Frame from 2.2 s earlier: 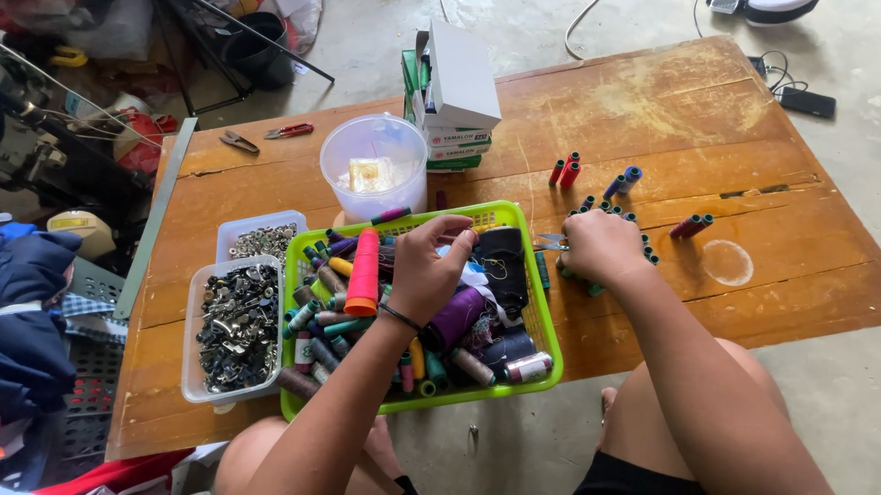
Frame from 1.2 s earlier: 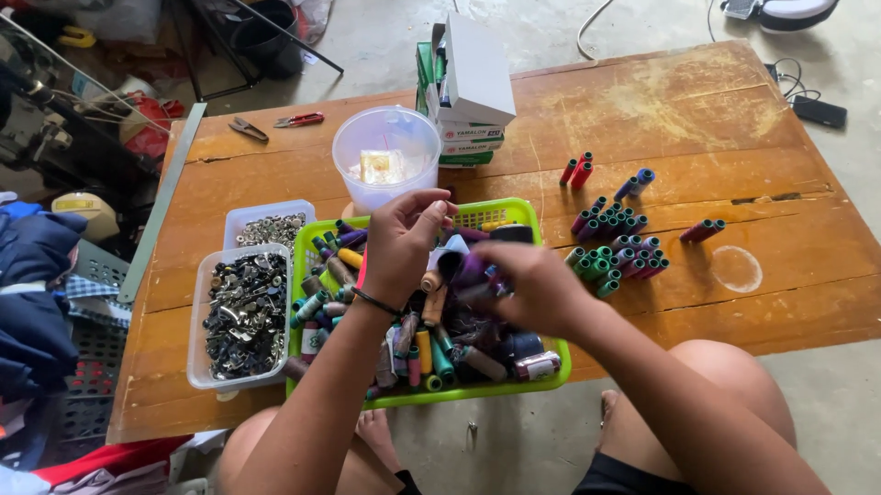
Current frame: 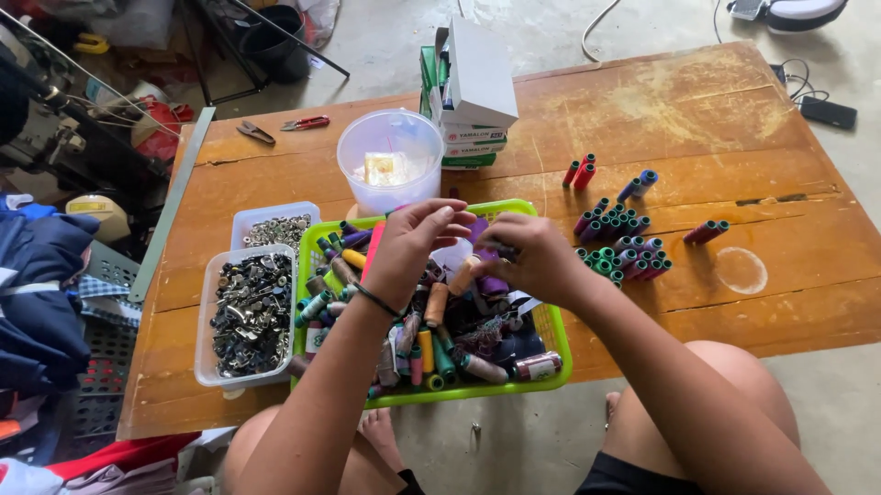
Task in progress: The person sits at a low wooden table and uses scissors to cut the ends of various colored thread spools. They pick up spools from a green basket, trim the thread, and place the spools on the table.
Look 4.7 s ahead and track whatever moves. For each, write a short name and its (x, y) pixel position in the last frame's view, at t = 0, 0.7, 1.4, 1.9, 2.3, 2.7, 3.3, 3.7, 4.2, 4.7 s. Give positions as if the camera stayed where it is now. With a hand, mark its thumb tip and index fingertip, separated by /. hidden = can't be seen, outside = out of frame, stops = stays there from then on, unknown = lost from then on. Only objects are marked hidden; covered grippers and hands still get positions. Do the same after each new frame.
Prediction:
red-handled thread snips: (498, 250) (549, 226) (592, 196) (571, 210) (602, 197) (552, 226) (561, 227) (558, 227) (567, 234) (504, 329)
peach thread spool: (465, 274) (497, 233) (526, 216) (517, 229) (494, 228) (508, 241) (500, 245) (505, 246) (501, 234) (445, 205)
left hand: (452, 209)/(468, 203) (504, 256)/(502, 222) (516, 245)/(492, 175) (522, 251)/(508, 209) (497, 241)/(487, 217) (495, 246)/(497, 239) (512, 251)/(501, 222) (514, 251)/(501, 248) (497, 243)/(485, 228) (436, 212)/(431, 211)
right hand: (470, 268)/(478, 252) (505, 243)/(511, 215) (545, 220)/(544, 198) (532, 220)/(523, 202) (557, 195)/(553, 220) (508, 249)/(505, 214) (521, 230)/(515, 227) (525, 226)/(524, 230) (539, 225)/(540, 237) (487, 311)/(489, 318)

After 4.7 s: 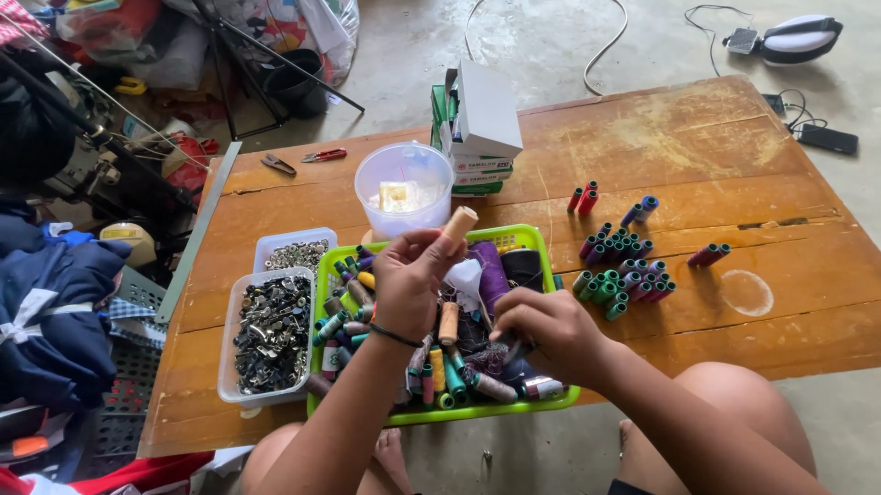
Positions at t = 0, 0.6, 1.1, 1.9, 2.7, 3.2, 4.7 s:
red-handled thread snips: (512, 345) (526, 283) (537, 274) (552, 188) (528, 191) (448, 312) (586, 234)
peach thread spool: (456, 230) (488, 251) (500, 259) (530, 198) (530, 207) stops
peach thread spool: (449, 323) (449, 323) (449, 323) (449, 323) (449, 323) (444, 326) (525, 240)
left hand: (448, 236)/(443, 235) (490, 254)/(475, 239) (498, 266)/(487, 247) (511, 279)/(509, 266) (468, 266)/(477, 245) (412, 231)/(422, 223) (514, 277)/(481, 216)
right hand: (496, 329)/(497, 335) (520, 291)/(524, 274) (535, 286)/(544, 284) (535, 199)/(537, 184) (524, 210)/(535, 199) (455, 336)/(450, 302) (538, 256)/(541, 234)

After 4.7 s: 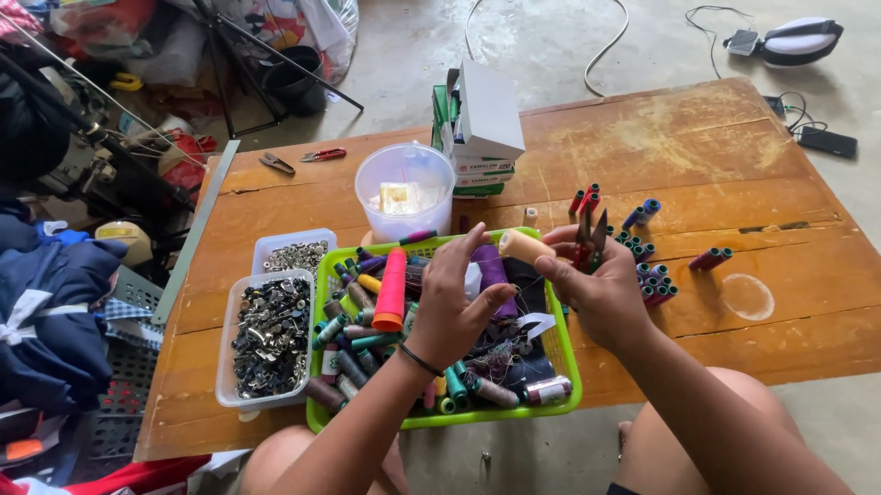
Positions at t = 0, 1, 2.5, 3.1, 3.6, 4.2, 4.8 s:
red-handled thread snips: (588, 241) (598, 265) (563, 165) (587, 208) (586, 224) (607, 197) (542, 201)
peach thread spool: (527, 247) (496, 269) (549, 188) (522, 234) (515, 246) (543, 203) (544, 221)
left hand: (516, 285)/(482, 222) (511, 289)/(494, 258) (495, 282)/(489, 268) (515, 293)/(520, 312) (532, 278)/(525, 257) (531, 356)/(527, 348) (485, 290)/(483, 281)
right hand: (540, 263)/(543, 240) (543, 296)/(539, 266) (549, 191)/(556, 179) (539, 230)/(539, 218) (532, 251)/(534, 236) (542, 214)/(558, 198) (547, 219)/(547, 183)

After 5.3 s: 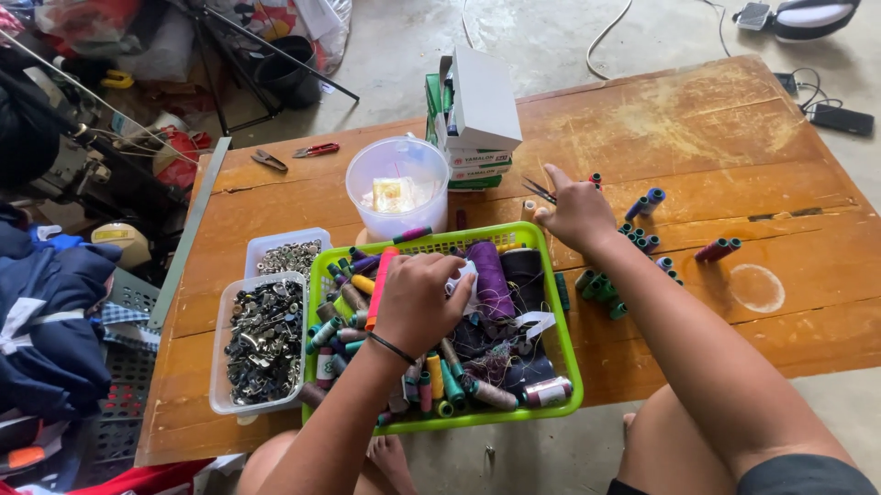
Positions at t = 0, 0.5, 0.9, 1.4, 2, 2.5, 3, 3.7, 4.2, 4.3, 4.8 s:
red-handled thread snips: (541, 191) (482, 334) (472, 340) (460, 348) (563, 237) (588, 223) (565, 252) (535, 275) (557, 259) (543, 262) (597, 226)
yellow thread spool: (435, 375) (435, 375) (435, 375) (443, 364) (505, 246) (525, 226) (496, 252) (506, 261) (503, 264) (504, 267) (546, 223)
left hand: (471, 279)/(468, 268) (464, 258)/(477, 258) (457, 247)/(478, 251) (440, 237)/(459, 236) (500, 283)/(500, 293) (520, 335)/(488, 247) (486, 266)/(480, 242) (494, 272)/(491, 252) (491, 268)/(489, 252) (494, 271)/(493, 252) (492, 276)/(496, 265)
right hand: (540, 214)/(545, 169) (487, 338)/(481, 324) (454, 376)/(431, 365) (475, 346)/(457, 337) (518, 259)/(522, 243) (538, 234)/(541, 214) (516, 268)/(520, 227) (521, 283)/(518, 270) (517, 273)/(509, 239) (517, 274)/(508, 252) (560, 224)/(562, 216)

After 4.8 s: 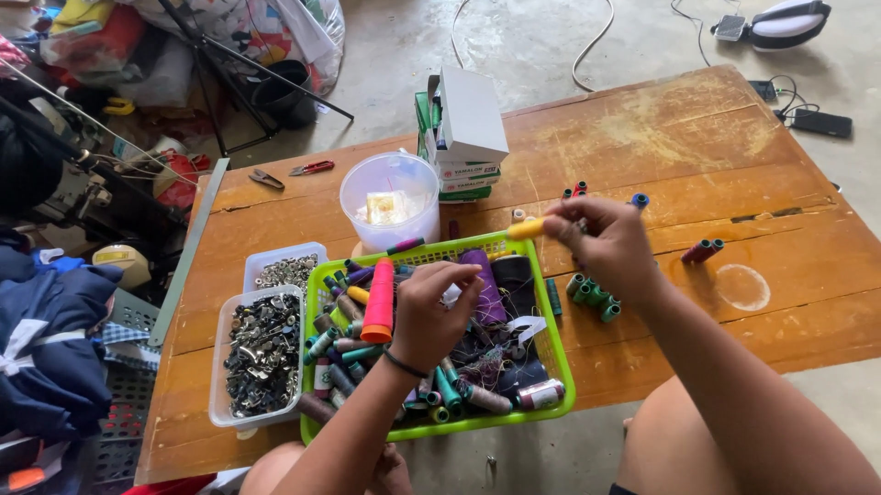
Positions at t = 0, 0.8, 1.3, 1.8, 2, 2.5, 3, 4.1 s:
red-handled thread snips: (578, 228) (556, 219) (558, 215) (493, 270) (472, 270) (440, 276) (434, 283) (433, 268)
yellow thread spool: (530, 227) (557, 235) stops
left hand: (480, 280)/(483, 268) (481, 286)/(486, 279) (462, 273)/(466, 269) (496, 284)/(498, 252) (486, 275)/(497, 260) (445, 264)/(464, 279) (440, 267)/(456, 287) (475, 276)/(464, 266)
right hand: (543, 228)/(545, 220) (564, 233)/(560, 214) (562, 232)/(561, 214) (491, 290)/(479, 250) (472, 309)/(468, 249) (467, 314)/(461, 304) (461, 397)/(443, 375) (495, 270)/(486, 235)

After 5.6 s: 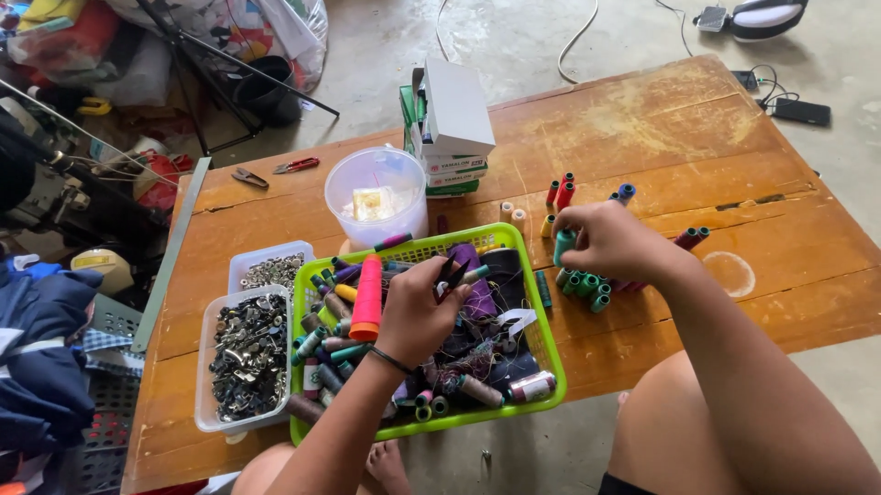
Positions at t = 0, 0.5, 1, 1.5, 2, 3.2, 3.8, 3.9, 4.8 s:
teal thread spool: (563, 247) (564, 264) (564, 279) hidden hidden hidden (569, 274) hidden hidden
slim grey thread spool: (471, 276) (466, 273) (467, 274) (480, 284) (481, 275) (487, 281) (530, 226) (501, 256) (488, 263)
left hand: (466, 288)/(461, 276) (462, 284)/(458, 274) (461, 286)/(456, 275) (479, 293)/(475, 278) (477, 283)/(472, 270) (486, 291)/(475, 270) (490, 267)/(479, 252) (506, 293)/(488, 237) (474, 270)/(464, 254)
right hand: (568, 265)/(554, 237) (575, 290)/(571, 292) (579, 288)/(573, 291) (497, 287)/(482, 276) (502, 279)/(494, 268) (505, 279)/(498, 273) (556, 238)/(553, 216) (530, 264)/(526, 246) (508, 270)/(497, 248)

